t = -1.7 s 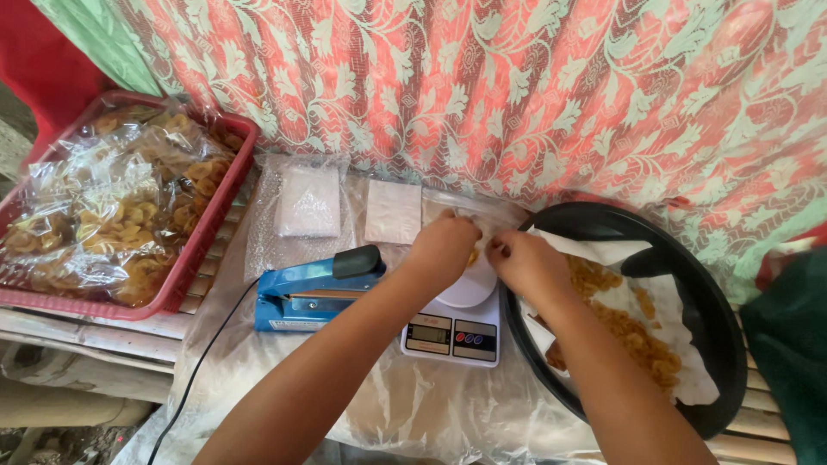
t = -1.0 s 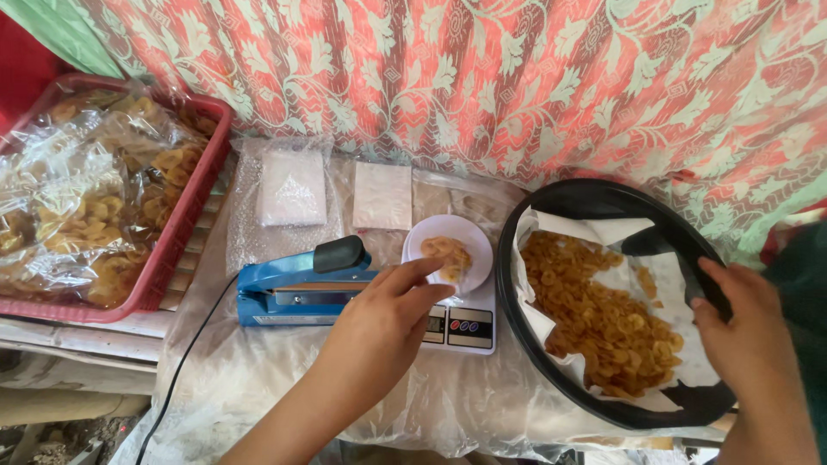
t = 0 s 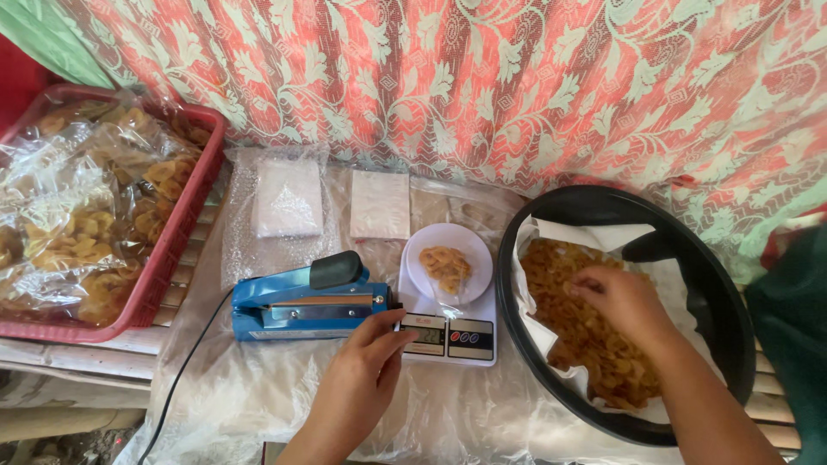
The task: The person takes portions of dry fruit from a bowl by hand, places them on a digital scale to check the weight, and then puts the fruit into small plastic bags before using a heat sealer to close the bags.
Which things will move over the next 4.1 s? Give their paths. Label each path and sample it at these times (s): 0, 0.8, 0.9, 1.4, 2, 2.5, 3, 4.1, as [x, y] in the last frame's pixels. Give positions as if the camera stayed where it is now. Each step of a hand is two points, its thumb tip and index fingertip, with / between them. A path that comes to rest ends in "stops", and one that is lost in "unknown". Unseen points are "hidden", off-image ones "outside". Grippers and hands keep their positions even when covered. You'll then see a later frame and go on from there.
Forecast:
small clear bag filled with fruit chips: [446, 270] [446, 270] [446, 270] [446, 270] [465, 295] [503, 309] [475, 303] [477, 311]
left hand: [397, 351]/[412, 333] [389, 369]/[403, 351] [388, 368]/[403, 348] [421, 361]/[446, 324] [428, 285]/[437, 274] [475, 292]/[467, 283] [471, 281]/[479, 252] [449, 273]/[473, 275]
right hand: [576, 294]/[574, 284] [503, 314]/[502, 301] [538, 313]/[536, 301] [510, 353]/[492, 330] [512, 288]/[510, 280] [542, 288]/[539, 269] [516, 285]/[512, 274] [535, 275]/[513, 266]

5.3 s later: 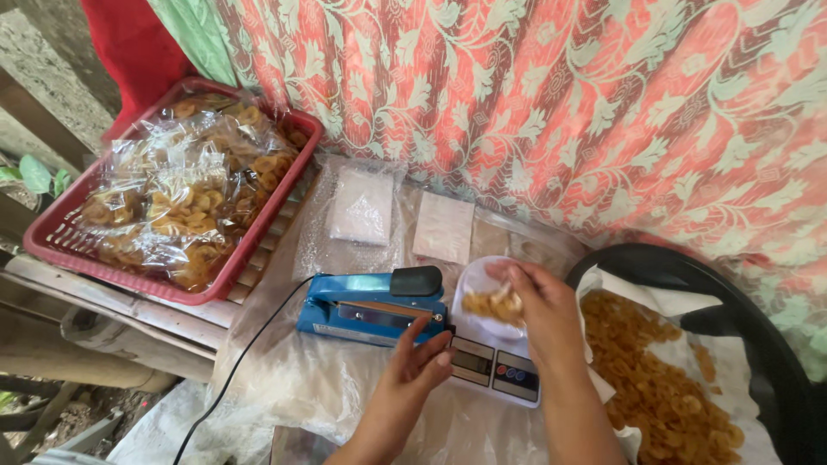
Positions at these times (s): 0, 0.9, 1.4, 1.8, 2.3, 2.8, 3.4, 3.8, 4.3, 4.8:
small clear bag filled with fruit chips: [495, 302] [388, 280] [381, 285] [381, 278] [384, 277] [383, 277] [383, 277] [382, 278] [383, 278] [377, 317]
left hand: [444, 361]/[433, 321] [368, 320]/[379, 327] [364, 320]/[378, 323] [365, 321]/[378, 323] [366, 319]/[379, 324] [364, 321]/[378, 327] [375, 322]/[386, 333] [379, 323]/[390, 333] [382, 323]/[392, 332] [387, 322]/[395, 329]
right hand: [515, 271]/[500, 268] [412, 335]/[387, 319] [461, 293]/[457, 271] [414, 307]/[401, 280] [422, 316]/[411, 292] [420, 314]/[414, 296] [420, 316]/[415, 298] [421, 316]/[415, 298] [429, 317]/[416, 295] [413, 306]/[399, 284]

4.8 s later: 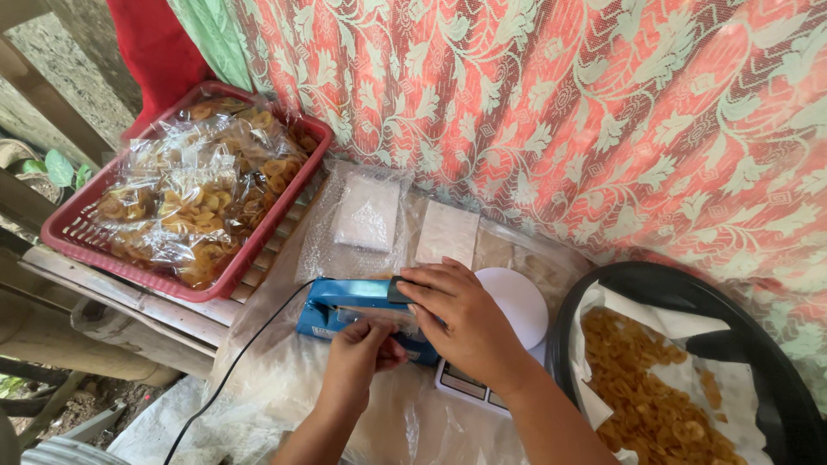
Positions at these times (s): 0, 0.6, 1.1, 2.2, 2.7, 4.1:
small clear bag filled with fruit chips: [377, 318] [386, 282] [385, 281] [384, 283] [383, 283] [425, 361]
left hand: [386, 324]/[394, 331] [385, 323]/[395, 331] [385, 321]/[394, 331] [377, 323]/[387, 333] [383, 323]/[391, 333] [461, 354]/[470, 367]
right hand: [411, 309]/[398, 286] [423, 323]/[412, 301] [425, 322]/[411, 300] [422, 322]/[415, 305] [421, 322]/[415, 307] [441, 394]/[444, 391]

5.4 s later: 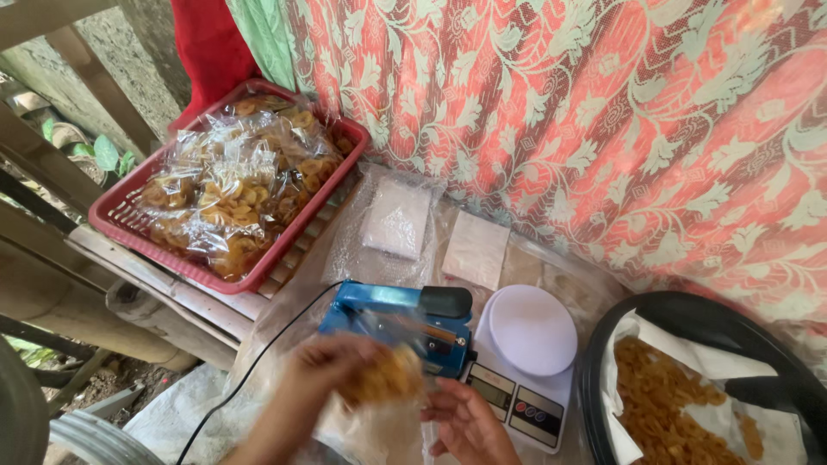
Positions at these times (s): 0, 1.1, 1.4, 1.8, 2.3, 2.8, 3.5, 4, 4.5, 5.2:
small clear bag filled with fruit chips: [384, 375] [291, 134] stops
small empty clear plastic bag: hidden hidden [482, 248] [521, 304] [543, 407] [610, 402] [668, 385] [669, 354] [718, 351] [718, 390]
left hand: [358, 352]/[373, 348] [402, 355]/[412, 337] [471, 406]/[482, 399] [477, 368]/[476, 343] [539, 391]/[533, 395] [595, 394]/[584, 384] [630, 372]/[651, 389] [632, 350]/[664, 338] [680, 349]/[718, 328] [686, 395]/[719, 374]
right hand: [447, 424]/[440, 382] [478, 291]/[474, 274] [479, 281]/[476, 266] [544, 316]/[538, 310] [621, 407]/[663, 390] [645, 418]/[652, 404] [642, 445]/[645, 406] [665, 433]/[658, 388] [683, 414]/[685, 382] [653, 448]/[640, 407]

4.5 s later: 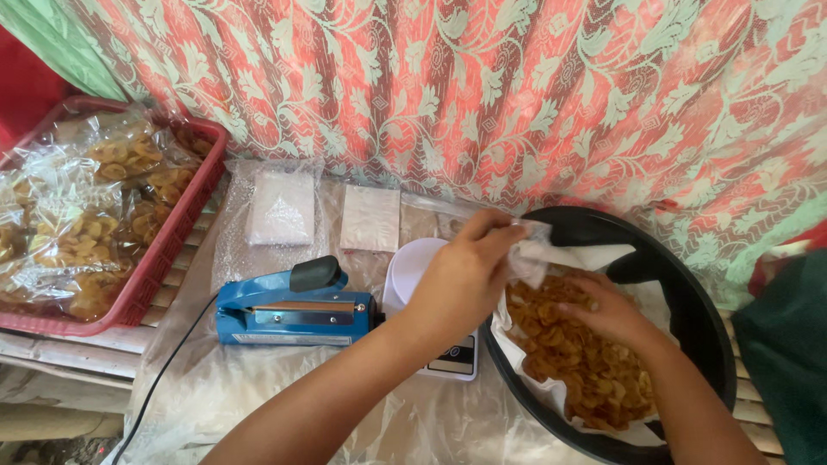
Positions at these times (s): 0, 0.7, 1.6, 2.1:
small empty clear plastic bag: [529, 253] [556, 285] [555, 304] [554, 309]
handful of dried fruit chips: hidden [546, 337] [566, 298] [573, 301]
left hand: [502, 260]/[524, 233] [536, 298]/[556, 271] [549, 312]/[546, 291] [558, 316]/[556, 307]
right hand: [564, 312]/[562, 285] [540, 349]/[526, 319] [574, 310]/[572, 291] [580, 309]/[574, 295]

